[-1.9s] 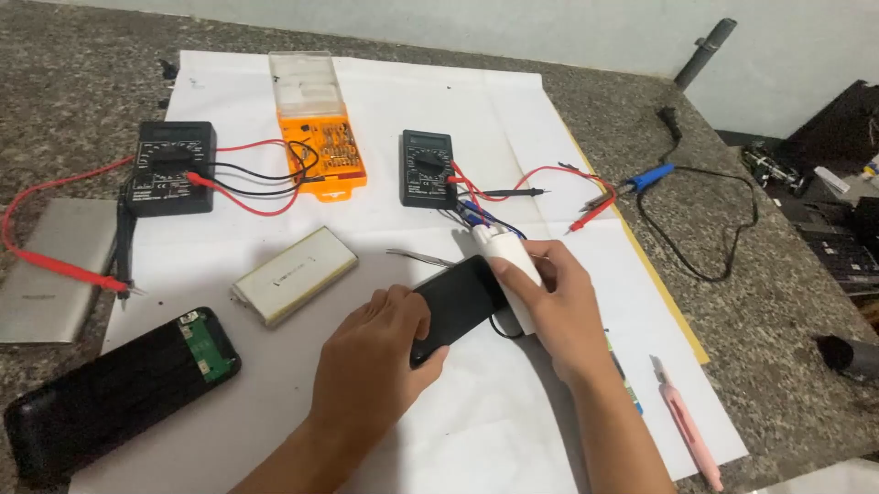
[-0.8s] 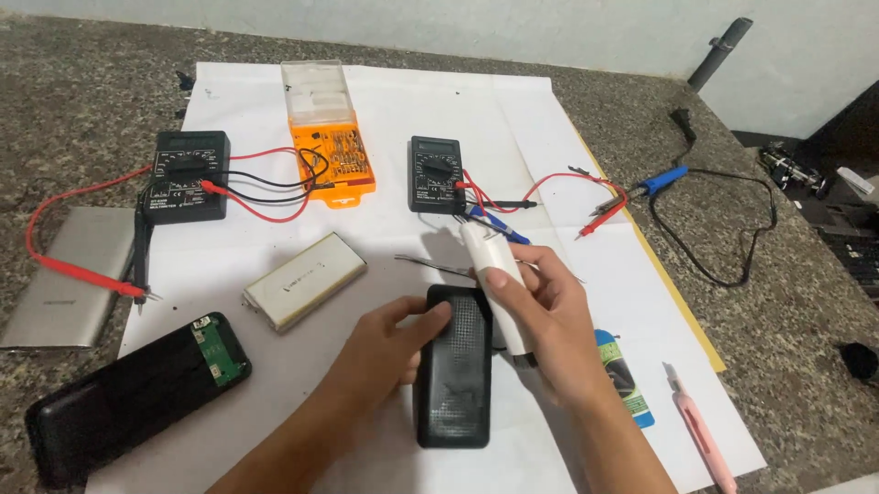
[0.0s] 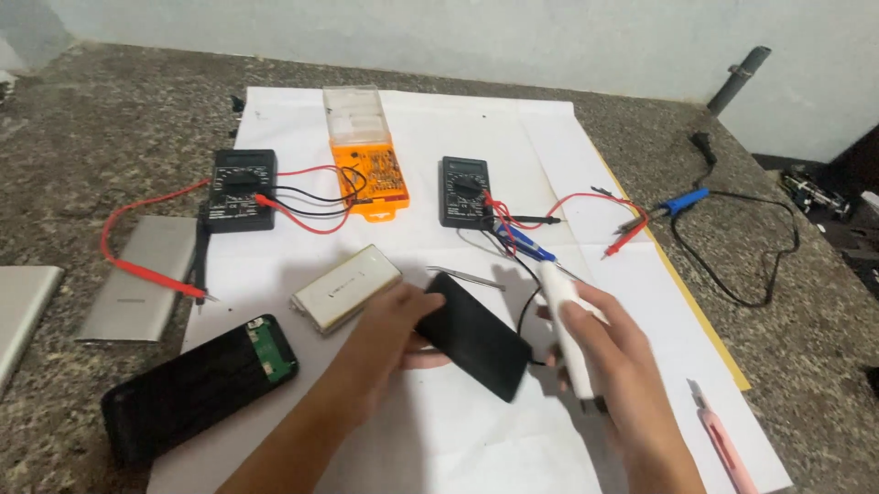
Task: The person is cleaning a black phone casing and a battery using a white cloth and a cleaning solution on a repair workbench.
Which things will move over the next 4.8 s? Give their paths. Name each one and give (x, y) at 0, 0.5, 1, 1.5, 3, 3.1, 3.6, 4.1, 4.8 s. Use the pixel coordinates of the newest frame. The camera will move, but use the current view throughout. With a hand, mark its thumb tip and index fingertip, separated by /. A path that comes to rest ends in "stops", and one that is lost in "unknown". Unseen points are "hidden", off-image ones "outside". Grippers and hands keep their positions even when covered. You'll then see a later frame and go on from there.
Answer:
black phone casing: (472, 338) (480, 372) (480, 381) (493, 380) (475, 381) (477, 378) (496, 375) stops
white cleaning brush with gray pad: (571, 333) (553, 368) (507, 361) (538, 348) (514, 371) (517, 364) (548, 360) stops
left hand: (441, 295)/(431, 313) (452, 415)/(431, 325) (477, 415)/(453, 365) (478, 428)/(460, 363) (477, 421)/(458, 363) stops
right hand: (565, 307)/(554, 286) (538, 371)/(563, 350) (493, 363)/(524, 343) (524, 353)/(556, 333) (492, 373)/(521, 358) (500, 372)/(527, 351) (532, 365)/(561, 351) (526, 368)/(552, 362) (529, 361)/(563, 357)

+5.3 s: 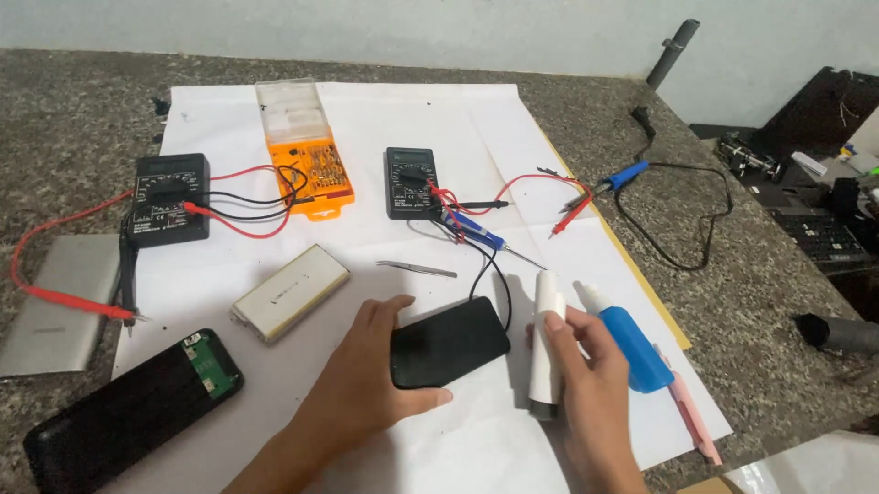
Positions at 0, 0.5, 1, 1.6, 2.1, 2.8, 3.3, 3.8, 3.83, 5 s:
black phone casing: (448, 344) (457, 390) (436, 402) (429, 413) (430, 394) (434, 409) (431, 390) (440, 390) (438, 393) (446, 394)
white cleaning brush with gray pad: (547, 344) (532, 343) (488, 338) (456, 328) (457, 360) (448, 324) (463, 383) (479, 404) (481, 410) (489, 411)
left hand: (447, 398)/(413, 305) (432, 365)/(426, 397) (417, 434)/(420, 309) outside/(423, 329) (436, 476)/(434, 334) (444, 477)/(430, 336) (440, 476)/(428, 335) (445, 478)/(427, 334) (446, 478)/(427, 336) (451, 484)/(428, 339)
right hand: (550, 315)/(544, 313) (531, 320)/(529, 303) (476, 316)/(495, 297) (433, 332)/(469, 320) (437, 362)/(471, 349) (434, 324)/(469, 328) (442, 379)/(479, 373) (460, 397)/(495, 397) (460, 397)/(495, 394) (480, 395)/(502, 399)

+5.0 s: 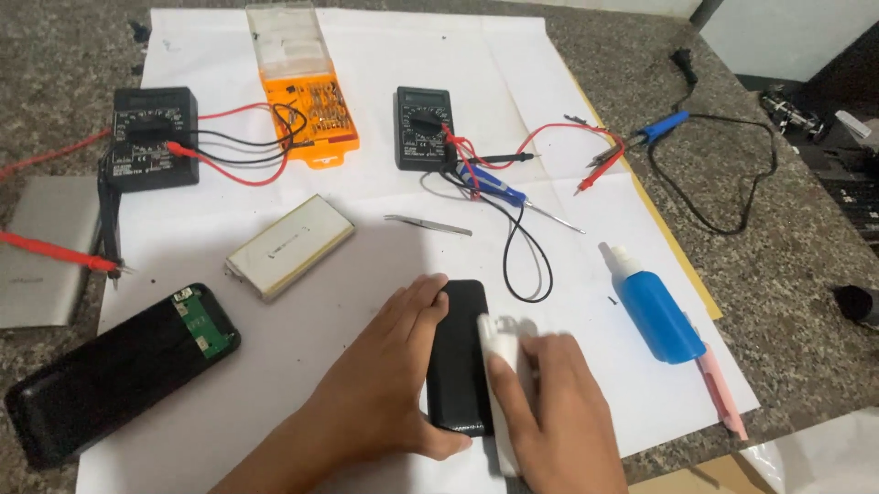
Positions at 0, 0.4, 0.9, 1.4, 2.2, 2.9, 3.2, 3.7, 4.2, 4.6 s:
black phone casing: (459, 358) (459, 358) (460, 358) (465, 356) (494, 339) (459, 347) (483, 352) (461, 351) (459, 350) (444, 355)
white cleaning brush with gray pad: (505, 377) (504, 364) (486, 312) (583, 424) (617, 407) (600, 414) (573, 402) (501, 321) (501, 321) (469, 343)
left hand: (463, 448)/(442, 300) (464, 450)/(445, 300) (460, 447)/(449, 304) (467, 449)/(439, 298) (492, 426)/(502, 302) (427, 375)/(426, 266) (459, 393)/(440, 329) (464, 387)/(427, 345) (461, 391)/(425, 346) (446, 388)/(426, 349)
right hand: (496, 360)/(518, 365) (497, 336)/(513, 354) (482, 284)/(502, 299) (601, 416)/(592, 421) (649, 400)/(607, 404) (629, 386)/(600, 398) (578, 369)/(577, 346) (488, 327)/(516, 290) (490, 325)/(520, 293) (457, 355)/(480, 310)

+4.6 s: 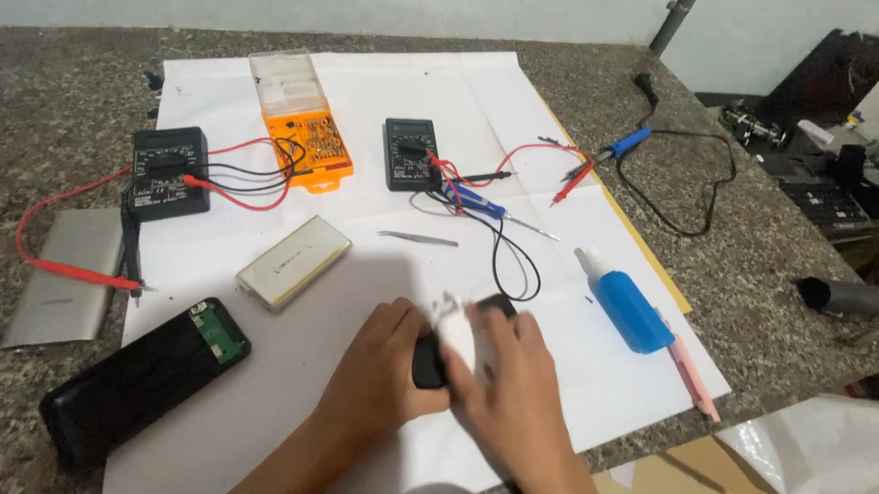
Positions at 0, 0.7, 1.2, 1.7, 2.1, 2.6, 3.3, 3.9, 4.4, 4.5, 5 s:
black phone casing: (437, 354) (457, 346) (461, 345) (469, 342) (453, 350) (469, 338) (432, 344) (402, 330) (398, 330) (387, 329) (401, 338)
white cleaning brush with gray pad: (459, 340) (490, 301) (493, 294) (509, 291) (480, 317) (523, 306) (494, 322) (459, 290) (436, 296) (427, 331) (444, 327)
left hand: (440, 386)/(420, 349) (459, 389)/(425, 347) (462, 387)/(425, 344) (461, 385)/(427, 345) (459, 386)/(424, 349) (459, 379)/(422, 343) (429, 287)/(404, 334) (396, 278)/(400, 281) (395, 281)/(416, 275) (385, 275)/(407, 278) (399, 287)/(414, 290)
right hand: (447, 351)/(468, 311) (479, 302)/(504, 278) (485, 299)/(509, 277) (500, 295)/(519, 273) (470, 323)/(488, 290) (513, 309)/(531, 286) (501, 290)/(507, 276) (460, 257)/(470, 234) (427, 273)/(451, 271) (418, 322)/(438, 322) (435, 317)/(458, 320)

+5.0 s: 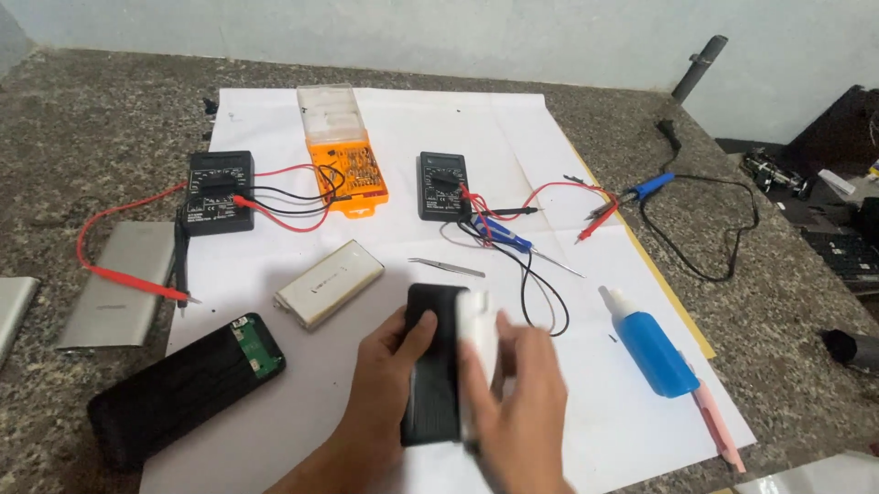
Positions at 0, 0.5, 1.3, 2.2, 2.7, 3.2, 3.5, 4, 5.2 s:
black phone casing: (435, 365) (445, 368) (436, 362) (426, 363) (428, 368) (419, 350) (418, 347) (427, 330) (481, 384)
white cleaning brush with gray pad: (477, 357) (538, 307) (552, 358) (452, 319) (450, 332) (449, 396) (444, 384) (547, 399) (513, 354)
left hand: (435, 315)/(448, 319) (440, 320)/(452, 315) (415, 297)/(474, 308) (416, 292)/(452, 314) (426, 304)/(445, 326) (413, 298)/(451, 313) (416, 300)/(453, 322) (388, 277)/(382, 243) (489, 420)/(462, 364)
right hand: (469, 347)/(491, 351) (563, 276)/(522, 273) (555, 325)/(516, 334) (456, 339)/(462, 281) (452, 358)/(460, 297) (449, 429)/(444, 376) (442, 418)/(436, 358) (540, 413)/(557, 358) (507, 368)/(518, 321)

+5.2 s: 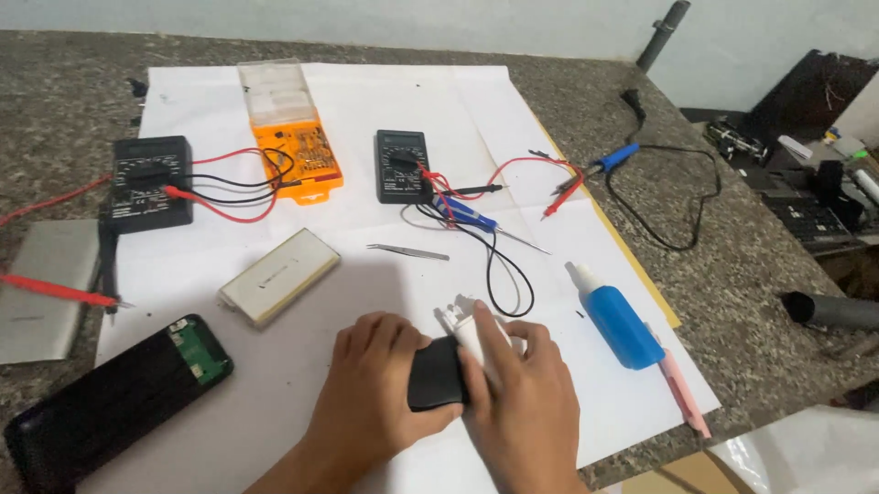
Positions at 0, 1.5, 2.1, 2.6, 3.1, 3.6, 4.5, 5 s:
black phone casing: (439, 373) (454, 358) (447, 331) (447, 331) (447, 331) (447, 331) (447, 331) (418, 365)
white cleaning brush with gray pad: (472, 339) (582, 310) (520, 336) (509, 344) (504, 347) (503, 347) (539, 317) (479, 334)
left hand: (453, 407)/(422, 353) (455, 418)/(413, 318) (477, 393)/(458, 361) (458, 362)/(429, 381) (419, 314)/(456, 363) (463, 400)/(431, 376) (413, 433)/(404, 328) (423, 394)/(403, 347)
right hand: (467, 354)/(477, 305) (583, 300)/(566, 279) (530, 337)/(510, 310) (511, 347)/(479, 324) (507, 350)/(483, 327) (509, 349)/(489, 325) (512, 321)/(546, 312) (458, 347)/(469, 323)

